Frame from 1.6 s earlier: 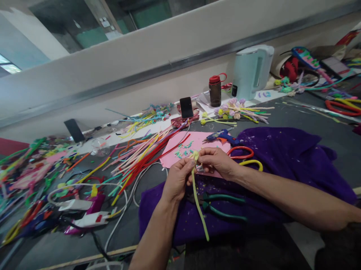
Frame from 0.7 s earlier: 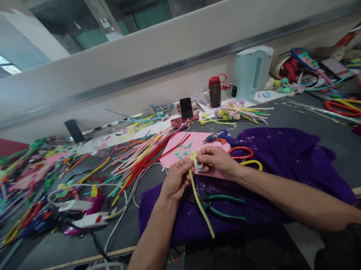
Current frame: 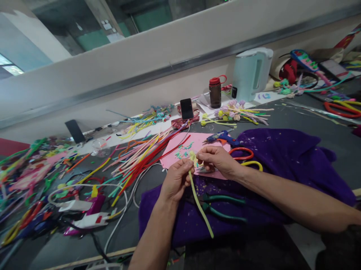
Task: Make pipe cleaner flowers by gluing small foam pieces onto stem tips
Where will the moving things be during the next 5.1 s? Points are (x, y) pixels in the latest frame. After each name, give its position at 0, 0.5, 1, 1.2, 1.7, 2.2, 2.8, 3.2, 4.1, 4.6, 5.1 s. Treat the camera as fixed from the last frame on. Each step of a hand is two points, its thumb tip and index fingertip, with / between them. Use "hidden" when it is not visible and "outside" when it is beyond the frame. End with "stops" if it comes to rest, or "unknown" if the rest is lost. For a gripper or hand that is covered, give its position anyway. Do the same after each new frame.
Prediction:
yellow pipe cleaner flower stem: (195, 194) (197, 198) (199, 199) (203, 194) (204, 193) (207, 194) (207, 196) (208, 191) (213, 200) (205, 193) (207, 194)
left hand: (195, 162)/(192, 167) (198, 164)/(195, 169) (198, 165)/(196, 169) (192, 161)/(193, 166) (192, 160)/(191, 163) (191, 161)/(194, 161) (192, 160)/(193, 163) (187, 157)/(195, 161) (190, 161)/(193, 163) stops
right hand: (198, 156)/(200, 160) (197, 162)/(200, 164) (197, 161)/(200, 165) (198, 157)/(195, 162) (193, 172)/(197, 174) (195, 175)/(197, 177) (194, 176)/(196, 179) (195, 170)/(198, 173) (199, 172)/(197, 175) (194, 172)/(195, 175) (195, 174)/(199, 178)

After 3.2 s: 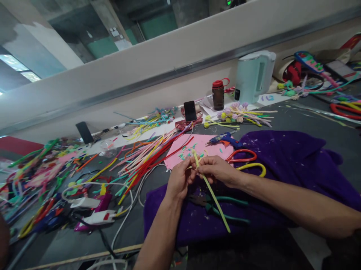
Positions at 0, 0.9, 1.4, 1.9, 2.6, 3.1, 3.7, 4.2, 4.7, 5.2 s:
yellow pipe cleaner flower stem: (211, 191) (216, 200) (208, 193) (210, 194) (211, 195) (209, 194) (202, 196) (192, 201) (194, 200) (196, 196)
left hand: (191, 158)/(199, 161) (194, 162)/(196, 163) (195, 163)/(197, 162) (194, 162)/(196, 164) (194, 161)/(198, 162) (195, 161)/(197, 163) (193, 162)/(197, 163) (196, 165)/(198, 170) (198, 164)/(200, 169) (194, 163)/(196, 163)
right hand: (199, 171)/(201, 174) (202, 172)/(201, 175) (198, 172)/(199, 176) (198, 175)/(202, 179) (196, 170)/(202, 177) (197, 170)/(199, 175) (201, 158)/(205, 164) (201, 159)/(202, 163) (203, 157)/(201, 160) (206, 152)/(204, 154)

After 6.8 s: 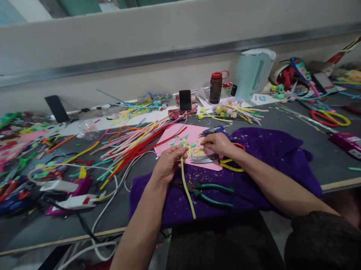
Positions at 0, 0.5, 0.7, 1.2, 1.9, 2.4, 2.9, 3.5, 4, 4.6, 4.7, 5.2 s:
yellow pipe cleaner flower stem: (184, 182) (182, 182) (182, 182) (181, 180) (165, 179) (164, 175) (162, 177) (163, 175) (174, 181) stops
left hand: (186, 149)/(188, 150) (183, 148)/(186, 149) (183, 148)/(185, 149) (182, 147)/(184, 148) (177, 146)/(179, 148) (169, 144)/(171, 144) (163, 143)/(167, 144) (164, 143)/(167, 145) (183, 149)/(183, 151) (182, 147)/(183, 148) (184, 148)/(184, 149) (186, 149)/(185, 152)
right hand: (205, 146)/(200, 146) (205, 142)/(201, 142) (207, 144)/(204, 144) (208, 144)/(206, 145) (210, 143)/(205, 142) (203, 147)/(200, 147) (185, 152)/(182, 150) (179, 147)/(180, 148) (192, 151)/(189, 149) (190, 150)/(187, 147) (189, 149)/(188, 149) (187, 148)/(189, 150)

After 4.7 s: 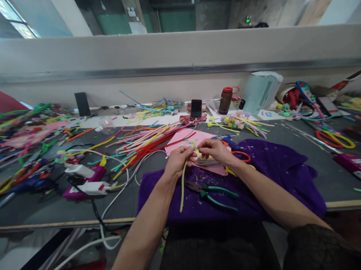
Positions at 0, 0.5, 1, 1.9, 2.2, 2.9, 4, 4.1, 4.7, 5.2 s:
yellow pipe cleaner flower stem: (183, 177) (184, 178) (185, 178) (185, 178) (184, 177) (184, 179) (183, 183) (182, 185) (182, 182) (181, 181)
right hand: (200, 151)/(199, 151) (199, 149)/(200, 151) (200, 149)/(200, 152) (212, 137)/(211, 136) (221, 132)/(219, 131) (202, 150)/(199, 150) (211, 147)/(209, 147) (207, 150)/(204, 148) (208, 148)/(203, 142) (231, 138)/(234, 141)

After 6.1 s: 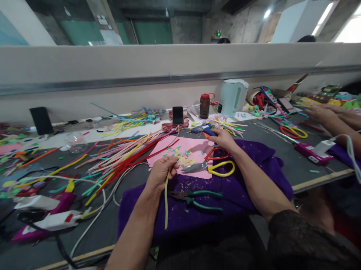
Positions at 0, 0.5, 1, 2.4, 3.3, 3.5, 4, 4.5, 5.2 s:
blue hot glue gun: (204, 130) (209, 128) (229, 108) (204, 146) (204, 146) (204, 146) (203, 146) (203, 134) (194, 140)
scissors with red and yellow handles: (210, 164) (210, 164) (210, 164) (218, 164) (237, 142) (236, 143) (233, 146) stops
left hand: (179, 158)/(176, 163) (173, 158)/(172, 163) (172, 162)/(173, 165) unknown
right hand: (209, 138)/(210, 138) (213, 136)/(214, 137) (231, 119)/(230, 117) (228, 166)/(217, 158) (239, 146)/(239, 138) (239, 147)/(239, 141) (213, 147)/(209, 142) (210, 146)/(210, 140) (204, 149)/(203, 149)

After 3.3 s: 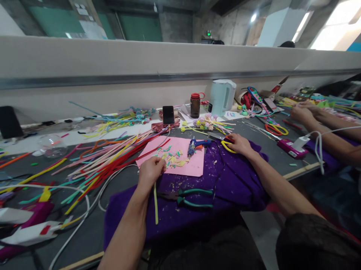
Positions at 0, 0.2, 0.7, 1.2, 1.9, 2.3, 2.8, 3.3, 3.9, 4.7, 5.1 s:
yellow pipe cleaner flower stem: (155, 190) (154, 191) (155, 191) (154, 193) (154, 187) (153, 186) (155, 187) (153, 186) (154, 191) (164, 188) (164, 190)
blue hot glue gun: (195, 146) (195, 146) (194, 146) (192, 135) (183, 141) (187, 139) (182, 146) (184, 142) (191, 139) (179, 142) (181, 139)
left hand: (163, 163)/(165, 166) (164, 163)/(165, 166) (165, 162)/(166, 166) (165, 158)/(166, 163) (158, 155)/(160, 156) (158, 155)/(159, 158) (161, 156)/(161, 158) (160, 156)/(160, 160) (161, 161)/(162, 163) (167, 157)/(167, 159) (167, 157)/(168, 160)
right hand: (227, 145)/(228, 138) (228, 146)/(228, 140) (204, 147)/(200, 142) (200, 146)/(200, 140) (193, 149)/(193, 149) (194, 148)/(196, 147) (191, 154)/(194, 154) (192, 152)/(194, 151) (193, 151)/(195, 148) (177, 159)/(177, 150) (179, 153)/(180, 148)

